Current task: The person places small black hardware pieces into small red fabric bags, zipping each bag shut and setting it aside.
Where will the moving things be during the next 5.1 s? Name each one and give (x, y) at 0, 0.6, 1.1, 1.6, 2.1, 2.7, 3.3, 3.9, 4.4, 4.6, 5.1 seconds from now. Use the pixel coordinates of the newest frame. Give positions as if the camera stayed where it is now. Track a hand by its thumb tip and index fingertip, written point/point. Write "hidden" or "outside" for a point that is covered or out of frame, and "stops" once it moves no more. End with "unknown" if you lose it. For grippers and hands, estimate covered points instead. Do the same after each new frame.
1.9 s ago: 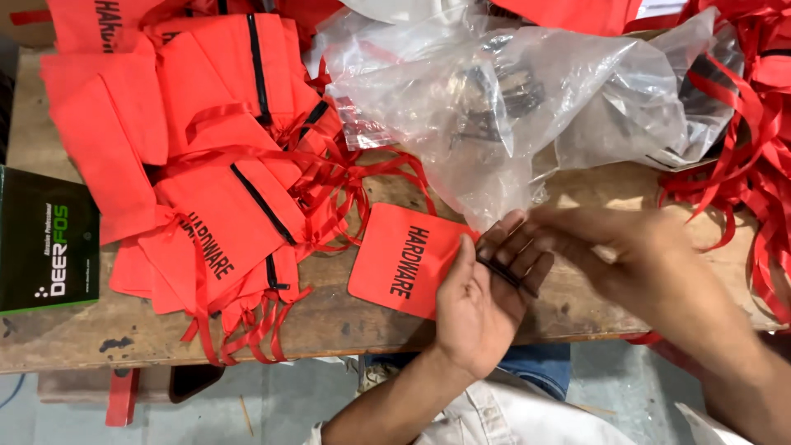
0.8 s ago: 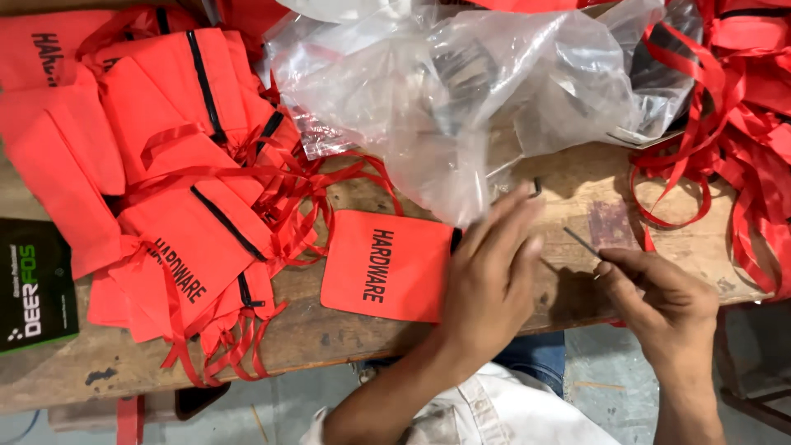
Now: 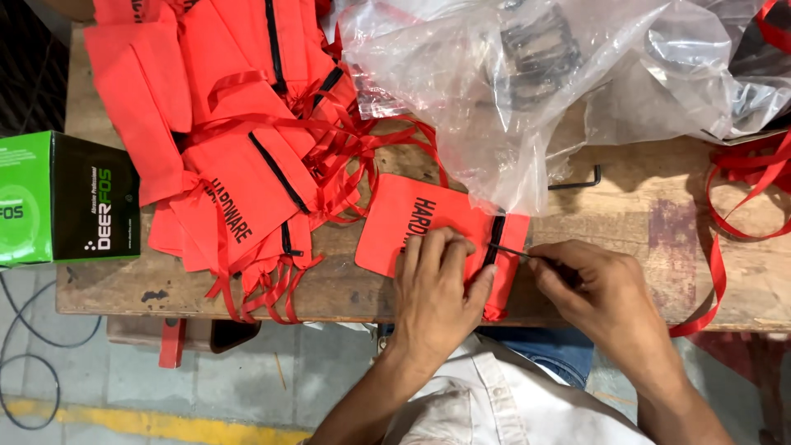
handful of small black screws: hidden hidden hidden hidden hidden hidden outside (549, 271) (533, 272) stops
left hand: (485, 269)/(469, 253) (469, 269)/(460, 254) (466, 270)/(461, 261) (469, 283)/(462, 272) (477, 284)/(468, 273) (478, 282)/(469, 271) (481, 281)/(481, 247) (522, 249)/(545, 243) (508, 251)/(552, 214) stops
right hand: (538, 272)/(535, 254) (522, 265)/(516, 251) (595, 258)/(567, 224) (675, 129)/(685, 121) (662, 95)/(643, 78) (719, 55)/(706, 46) outside (577, 254)/(561, 242) (710, 236)/(650, 223) (697, 245)/(650, 216) (650, 256)/(594, 259)

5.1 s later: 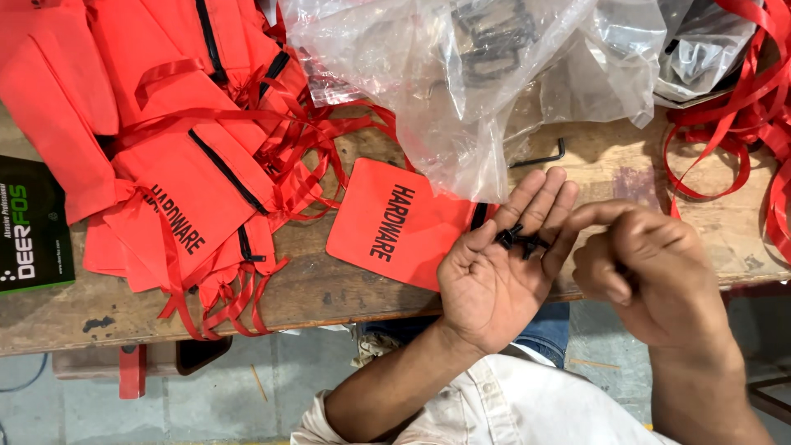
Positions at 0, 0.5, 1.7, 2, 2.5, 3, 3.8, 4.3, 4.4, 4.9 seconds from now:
red HARDWARE zipper pouch: (405, 227) (405, 227) (405, 227) (405, 227) (405, 227) (405, 227) (405, 227) (427, 223) (435, 230) (448, 227)
handful of small black screws: (522, 240) (525, 241) (528, 242) (525, 241) (523, 243) (527, 247) (552, 228) (521, 251) (511, 249) hidden
left hand: (490, 221)/(542, 173) (483, 209)/(543, 170) (478, 209)/(541, 170) (477, 207)/(542, 167) (481, 210)/(546, 173) (480, 208)/(548, 174) (500, 247)/(472, 203) (466, 249)/(454, 248) (475, 251)/(465, 250) (438, 253)/(429, 254)
right hand: (648, 211)/(586, 219) (585, 249)/(556, 207) (594, 275)/(569, 256) (583, 268)/(558, 246) (569, 271)/(534, 245) (568, 273)/(535, 245) (629, 183)/(537, 189) (596, 193)/(497, 223) (586, 191)/(494, 222) (559, 155)/(423, 205)

